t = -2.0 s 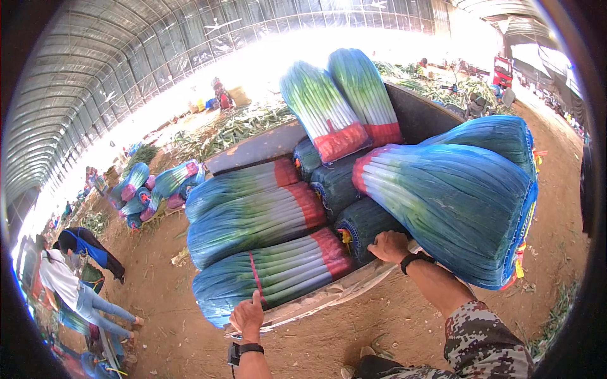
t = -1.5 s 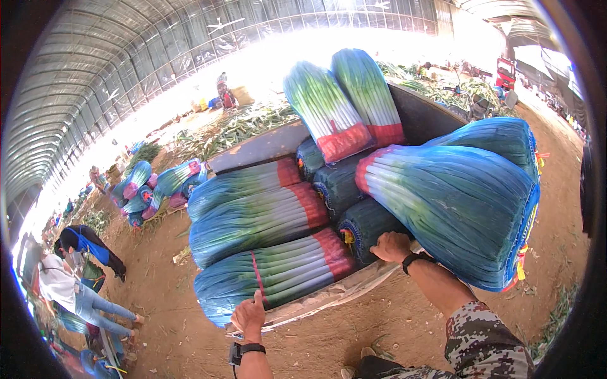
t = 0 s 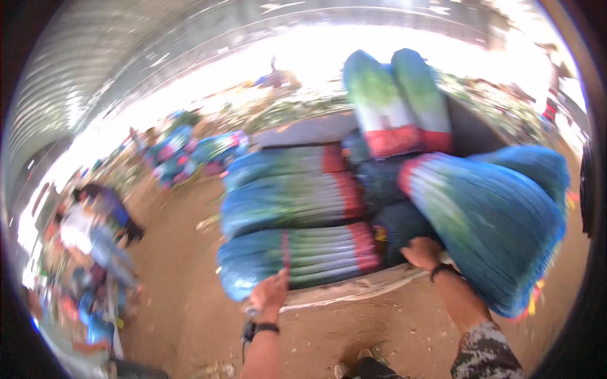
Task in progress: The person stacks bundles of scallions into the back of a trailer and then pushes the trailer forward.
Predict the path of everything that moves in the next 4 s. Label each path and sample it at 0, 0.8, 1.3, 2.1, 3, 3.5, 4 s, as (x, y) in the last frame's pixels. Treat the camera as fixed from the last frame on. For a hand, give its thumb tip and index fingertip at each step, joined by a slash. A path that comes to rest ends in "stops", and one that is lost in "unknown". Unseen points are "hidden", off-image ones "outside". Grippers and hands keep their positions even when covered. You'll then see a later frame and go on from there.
left hand: (287, 270)/(281, 280) (302, 265)/(296, 277) (301, 264)/(297, 280) (299, 265)/(295, 280) (297, 265)/(293, 279) (299, 268)/(295, 277) (298, 267)/(288, 279)
right hand: (409, 250)/(417, 250) (423, 242)/(431, 244) (424, 244)/(430, 243) (423, 245)/(430, 247) (421, 247)/(428, 247) (422, 247)/(430, 248) (416, 249)/(424, 250)

